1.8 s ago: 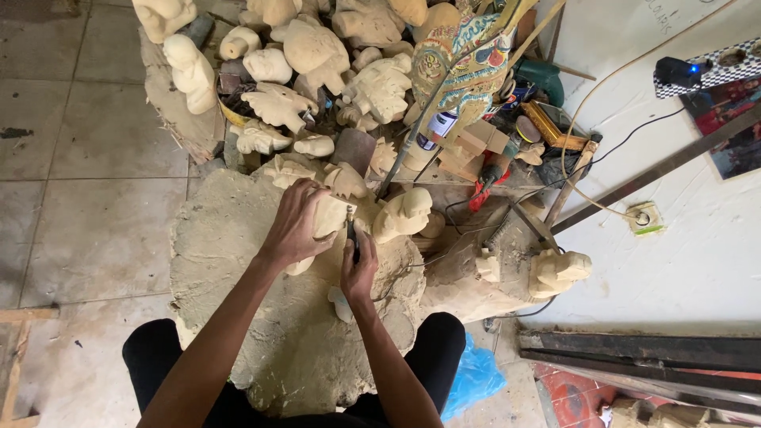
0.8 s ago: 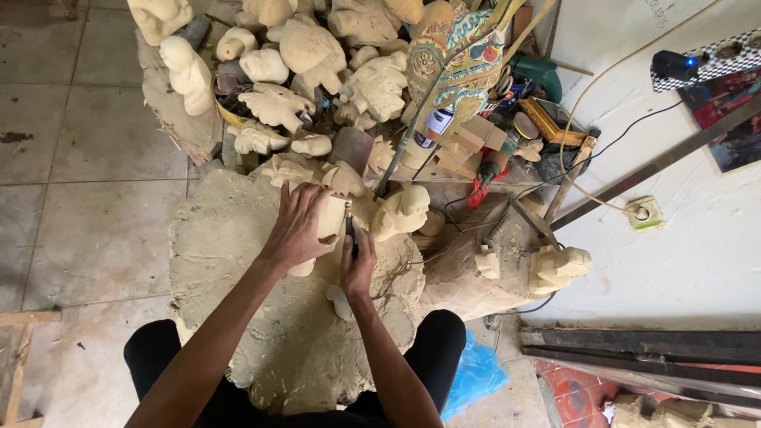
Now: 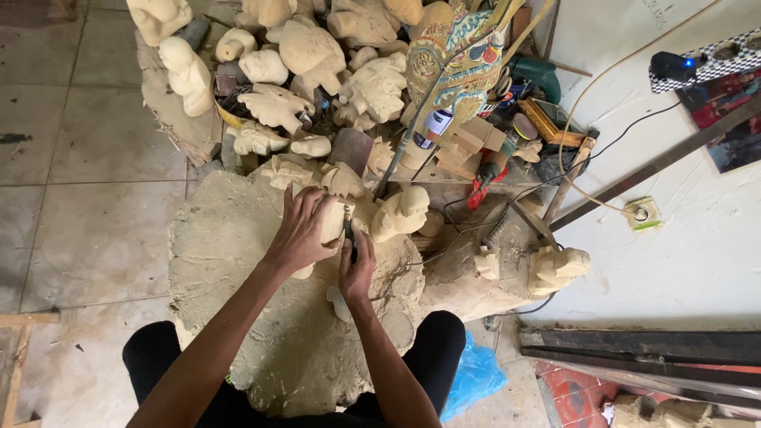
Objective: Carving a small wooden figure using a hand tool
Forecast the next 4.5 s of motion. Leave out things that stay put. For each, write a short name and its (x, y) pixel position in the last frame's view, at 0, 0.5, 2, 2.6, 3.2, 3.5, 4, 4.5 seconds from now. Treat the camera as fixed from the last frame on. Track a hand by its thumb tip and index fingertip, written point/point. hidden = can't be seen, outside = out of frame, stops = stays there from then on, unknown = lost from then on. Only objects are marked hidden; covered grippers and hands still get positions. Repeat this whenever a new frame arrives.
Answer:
left hand: (331, 242)/(333, 197) (331, 243)/(334, 198) (326, 227)/(333, 203) (329, 231)/(326, 198) stops

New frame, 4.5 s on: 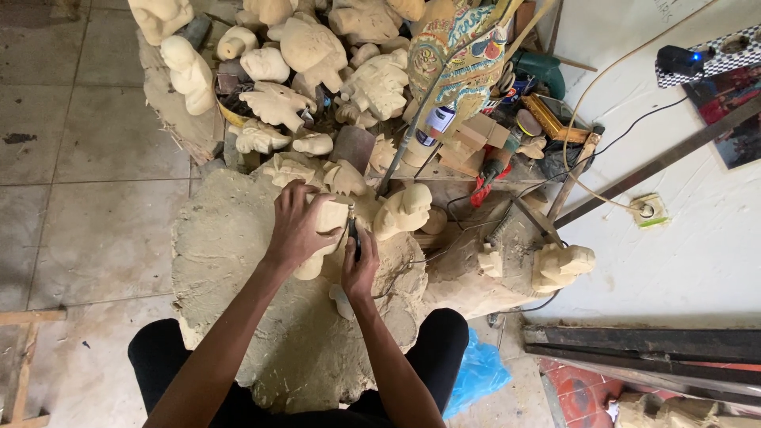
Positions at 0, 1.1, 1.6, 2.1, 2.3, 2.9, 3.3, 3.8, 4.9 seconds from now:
left hand: (335, 230)/(331, 198) (333, 229)/(327, 196) (333, 229)/(328, 196) (337, 229)/(332, 197) (338, 229)/(334, 198) (337, 237)/(335, 198) (338, 237)/(335, 199) (338, 236)/(335, 199) (316, 210)/(320, 197)

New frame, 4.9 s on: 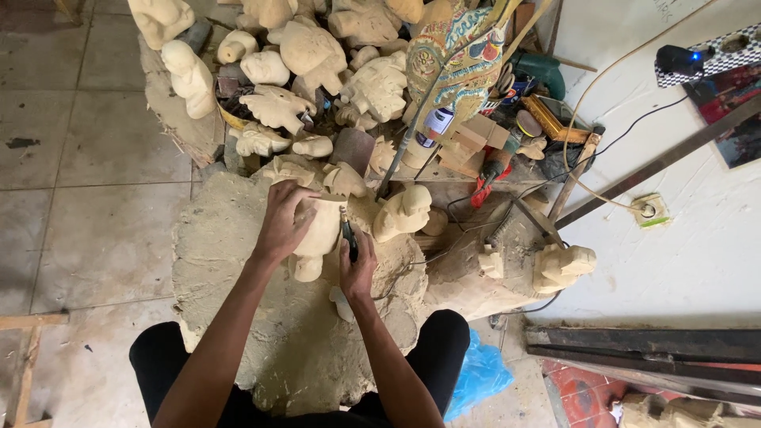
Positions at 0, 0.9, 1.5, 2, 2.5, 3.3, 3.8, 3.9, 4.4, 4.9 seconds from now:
pale wooden figure with a flat base: (317, 233) (321, 233) (322, 233) (324, 235) (332, 237) (334, 237) (331, 236) stops
left hand: (315, 211)/(319, 198) (318, 203)/(320, 197) (320, 205)/(322, 197) (322, 208)/(324, 201) (329, 207)/(334, 204) (331, 206)/(337, 202) (325, 206)/(331, 203) (323, 208)/(328, 205) (319, 205)/(326, 203) (320, 205)/(324, 199)
right hand: (342, 239)/(348, 225) (343, 241)/(344, 226) (344, 239)/(346, 225) (345, 241)/(348, 226) (353, 238)/(358, 223) (351, 238)/(356, 224) (352, 239)/(356, 223) (352, 238)/(356, 222) (352, 237)/(356, 220) (359, 235)/(368, 218)

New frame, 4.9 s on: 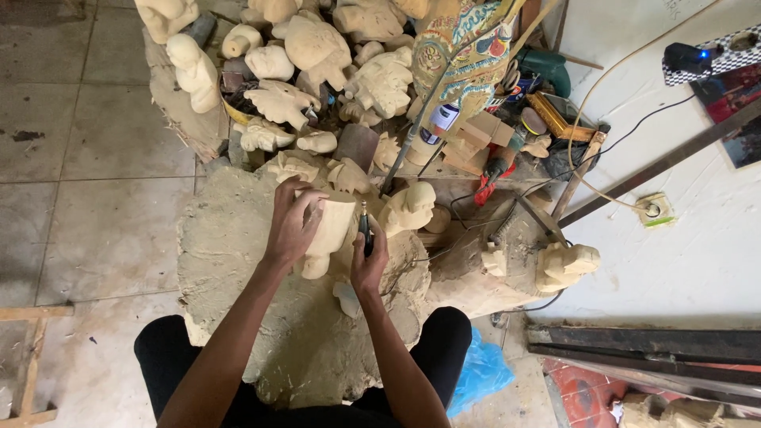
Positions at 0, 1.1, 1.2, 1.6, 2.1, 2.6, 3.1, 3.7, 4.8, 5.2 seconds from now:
dark pen-shaped rotary carving tool: (365, 227) (348, 228) (348, 227) (351, 230) (354, 228) (352, 230) (349, 233) (349, 237) (353, 231) (356, 225)
left hand: (322, 203)/(326, 196) (315, 204)/(315, 193) (315, 204)/(314, 194) (313, 203)/(315, 195) (315, 205)/(316, 195) (312, 203)/(313, 194) (309, 202)/(311, 192) (313, 200)/(314, 191) (308, 199)/(309, 192) (316, 205)/(306, 193)
right hand: (361, 233)/(370, 216) (349, 235)/(350, 222) (349, 235)/(351, 223) (348, 235)/(347, 224) (352, 231)/(350, 225) (350, 233)/(347, 226) (347, 236)/(344, 227) (346, 240)/(345, 234) (351, 235)/(348, 228) (358, 229)/(353, 223)

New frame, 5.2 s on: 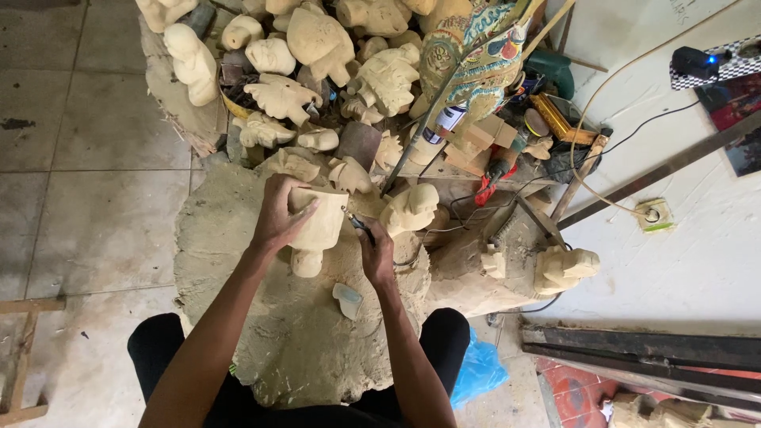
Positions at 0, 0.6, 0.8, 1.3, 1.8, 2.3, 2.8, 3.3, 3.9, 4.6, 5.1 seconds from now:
dark pen-shaped rotary carving tool: (358, 224) (351, 240) (350, 241) (348, 244) (347, 242) (355, 225) (352, 218) (354, 218) (353, 228) (351, 227) (347, 239)
right hand: (359, 227)/(355, 221) (348, 244)/(347, 236) (348, 245)/(347, 239) (345, 247)/(343, 239) (344, 246)/(341, 237) (356, 230)/(353, 223) (350, 219)/(348, 214) (352, 220)/(350, 217) (352, 230)/(345, 217) (349, 232)/(345, 222) (347, 244)/(341, 233)

